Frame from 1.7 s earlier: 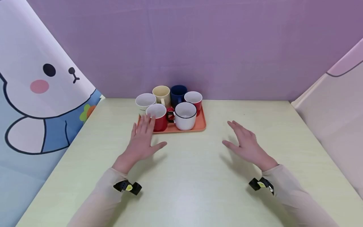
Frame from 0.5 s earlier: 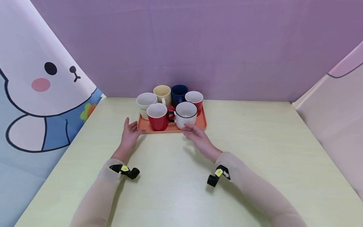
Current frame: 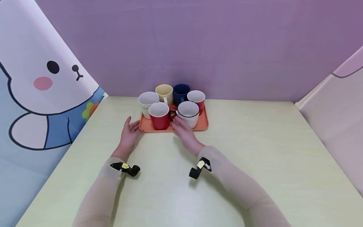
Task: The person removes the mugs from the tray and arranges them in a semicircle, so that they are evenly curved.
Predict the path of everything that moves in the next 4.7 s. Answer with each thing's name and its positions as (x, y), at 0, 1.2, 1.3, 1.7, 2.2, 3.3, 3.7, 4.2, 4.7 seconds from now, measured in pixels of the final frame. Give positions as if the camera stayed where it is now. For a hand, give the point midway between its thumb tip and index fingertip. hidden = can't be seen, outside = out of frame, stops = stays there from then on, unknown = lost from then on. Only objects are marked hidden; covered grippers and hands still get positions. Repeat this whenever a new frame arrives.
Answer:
white mug with black rim: (188, 114) (189, 114) (190, 114) (191, 113) (187, 113) (194, 119) (202, 120) (215, 122) (226, 123)
right hand: (173, 121) (170, 119) (171, 119) (177, 120) (182, 120) (196, 125) (207, 128) (220, 131) (231, 131)

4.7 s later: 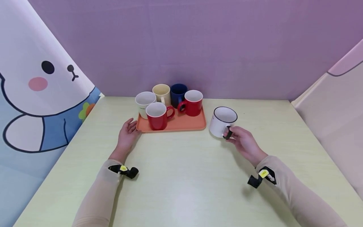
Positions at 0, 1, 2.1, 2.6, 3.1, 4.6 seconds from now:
right hand: (228, 130) (228, 130) (231, 130) (227, 120) (204, 117) (173, 105)

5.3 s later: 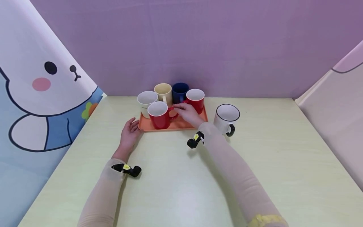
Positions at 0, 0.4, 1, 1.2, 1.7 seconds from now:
right hand: (172, 107) (172, 109) (172, 112) stops

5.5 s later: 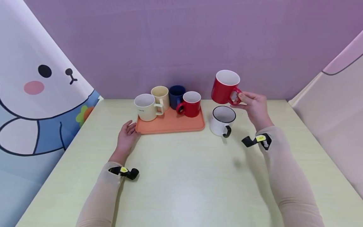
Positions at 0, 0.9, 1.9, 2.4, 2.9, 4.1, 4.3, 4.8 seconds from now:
red mug with white interior: (225, 87) (240, 97) (235, 110) stops
right hand: (235, 93) (246, 103) (238, 117) (236, 118) (237, 118) (238, 102) (231, 99) (208, 98)

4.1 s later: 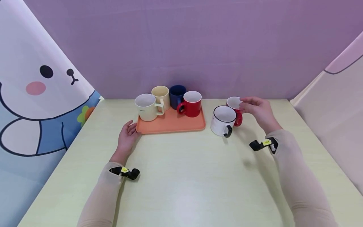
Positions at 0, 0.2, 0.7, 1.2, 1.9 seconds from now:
right hand: (240, 102) (232, 99) (209, 97) (186, 102) (165, 106)

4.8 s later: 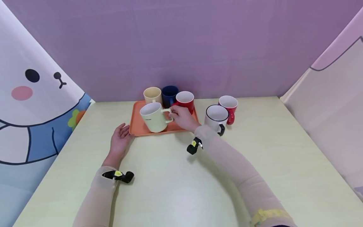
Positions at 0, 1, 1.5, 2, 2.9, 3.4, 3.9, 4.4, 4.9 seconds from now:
pale green mug: (154, 117) (167, 103) (180, 93) (196, 82) (230, 79) (243, 83) (248, 93) (247, 102) (247, 107)
right hand: (167, 114) (182, 101) (196, 92) (211, 84) (238, 82) (246, 88) (248, 99) (246, 108) (245, 114)

